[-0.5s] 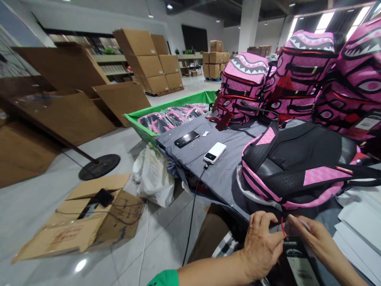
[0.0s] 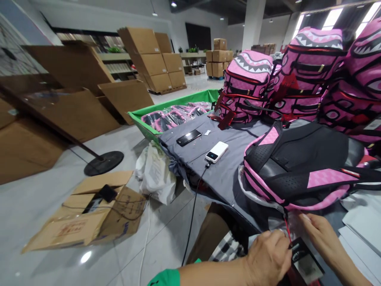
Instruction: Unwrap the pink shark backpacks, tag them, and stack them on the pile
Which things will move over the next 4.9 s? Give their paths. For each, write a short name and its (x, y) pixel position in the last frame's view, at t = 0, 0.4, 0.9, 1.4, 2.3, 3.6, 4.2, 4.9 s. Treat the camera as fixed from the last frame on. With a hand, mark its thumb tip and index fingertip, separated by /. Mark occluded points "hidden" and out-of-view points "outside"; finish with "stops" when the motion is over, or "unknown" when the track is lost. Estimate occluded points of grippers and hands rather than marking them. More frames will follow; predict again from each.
black hang tag with barcode: (305, 262) (298, 261) (303, 263) (278, 254) hidden hidden (290, 254) (284, 263)
small clear plastic bag: (289, 234) (279, 244) (279, 239) (280, 223) (274, 241) (274, 245) (283, 233) (302, 272)
left hand: (293, 253)/(290, 250) (277, 231)/(276, 230) (278, 218)/(272, 222) (272, 202)/(275, 204) (279, 213)/(275, 210) (284, 208)/(279, 221) (287, 211)/(293, 213) unknown
right hand: (293, 210)/(301, 230) (281, 223)/(287, 230) (289, 219)/(287, 225) (298, 215)/(294, 207) (279, 222)/(278, 221) (280, 216)/(279, 220) (284, 212)/(285, 219) (292, 258)/(290, 252)

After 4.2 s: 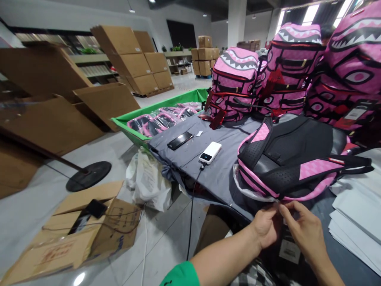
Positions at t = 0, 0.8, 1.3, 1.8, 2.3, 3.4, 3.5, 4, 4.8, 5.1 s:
black hang tag with barcode: (289, 246) (284, 254) (291, 257) (290, 257) (293, 259) (284, 251) (287, 254) (284, 251) (284, 240) hidden
small clear plastic bag: (281, 226) (301, 261) (313, 284) (311, 282) (315, 285) (297, 255) (302, 261) (297, 260) (283, 227) hidden
right hand: (281, 206)/(282, 212) (291, 249)/(289, 244) outside outside outside (291, 212)/(287, 215) (289, 210)/(285, 216) (284, 213)/(282, 216) (283, 206)/(278, 210) (287, 202)/(286, 182)

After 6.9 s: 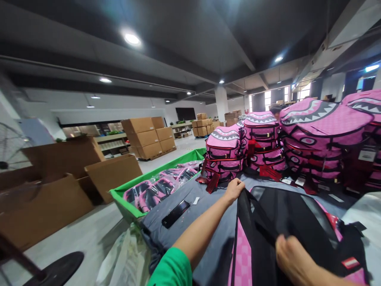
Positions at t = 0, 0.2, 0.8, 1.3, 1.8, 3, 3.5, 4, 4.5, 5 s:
pink and black shark backpack: (291, 240) (293, 241) (292, 238) (287, 238) (288, 243) (287, 243) (297, 255) (293, 239) (288, 241) (286, 242)
small black thread snips: hidden hidden hidden hidden hidden hidden hidden (296, 207) (270, 197) (265, 195)
left hand: (242, 185)/(244, 187) (249, 180)/(251, 183) (259, 180)/(258, 186) (264, 186)/(259, 187) (267, 193)/(272, 190) (266, 193)/(263, 195) (262, 191)/(263, 193) (259, 190)/(260, 193) (261, 189)/(261, 191) (261, 189)/(262, 190)

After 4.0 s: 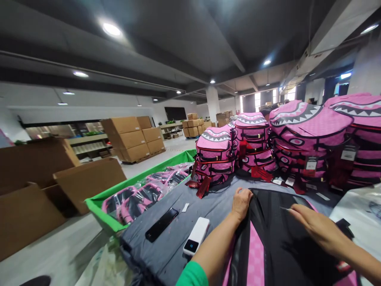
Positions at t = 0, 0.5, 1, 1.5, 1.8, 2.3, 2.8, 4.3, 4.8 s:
pink and black shark backpack: (286, 242) (281, 244) (279, 246) (280, 245) (280, 243) (281, 244) (280, 243) (273, 258) (273, 258)
small black thread snips: (288, 210) (263, 200) (258, 197) (258, 195) (258, 194) (258, 196) (258, 196) hidden hidden
right hand: (285, 207)/(288, 215) (264, 201)/(267, 207) (258, 199)/(261, 202) unknown

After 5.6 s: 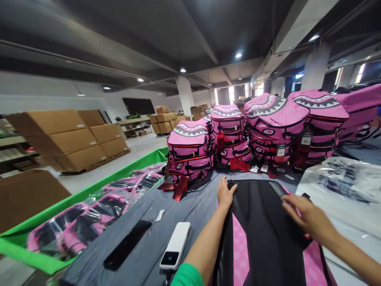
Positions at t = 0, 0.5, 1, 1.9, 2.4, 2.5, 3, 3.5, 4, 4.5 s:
pink and black shark backpack: (267, 238) (269, 223) (274, 225) (273, 234) (259, 232) (260, 234) (258, 237) (267, 254) (262, 245) (262, 231)
left hand: (234, 185)/(227, 177) (280, 187)/(292, 173) (296, 200)/(296, 179) (294, 211)/(294, 217) unknown
right hand: (284, 204)/(279, 201) (295, 181)/(300, 187) (300, 195)/(306, 195) (294, 173)/(292, 170) (260, 187)/(261, 180) (259, 187)/(260, 180) (262, 199)/(262, 190) (260, 205)/(259, 203) (256, 195)/(259, 196) (269, 187)/(264, 182)

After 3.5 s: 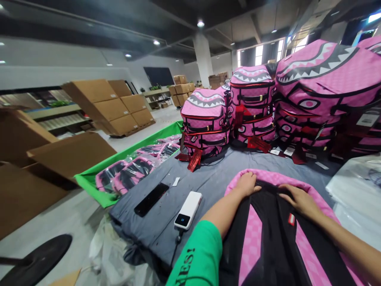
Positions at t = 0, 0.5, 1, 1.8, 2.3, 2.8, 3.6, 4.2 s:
pink and black shark backpack: (277, 237) (274, 227) (277, 217) (278, 205) (273, 201) (281, 230) (277, 225) (281, 243)
left hand: (261, 190)/(255, 183) (275, 180)/(262, 172) (290, 206)/(281, 186) (288, 199)/(280, 181) unknown
right hand: (279, 193)/(278, 191) (275, 182)/(278, 182) (294, 176)/(288, 168) (275, 169)/(277, 167) (242, 168)/(244, 164) (277, 216)/(274, 204) (270, 284)/(268, 278) (268, 271)/(266, 270)

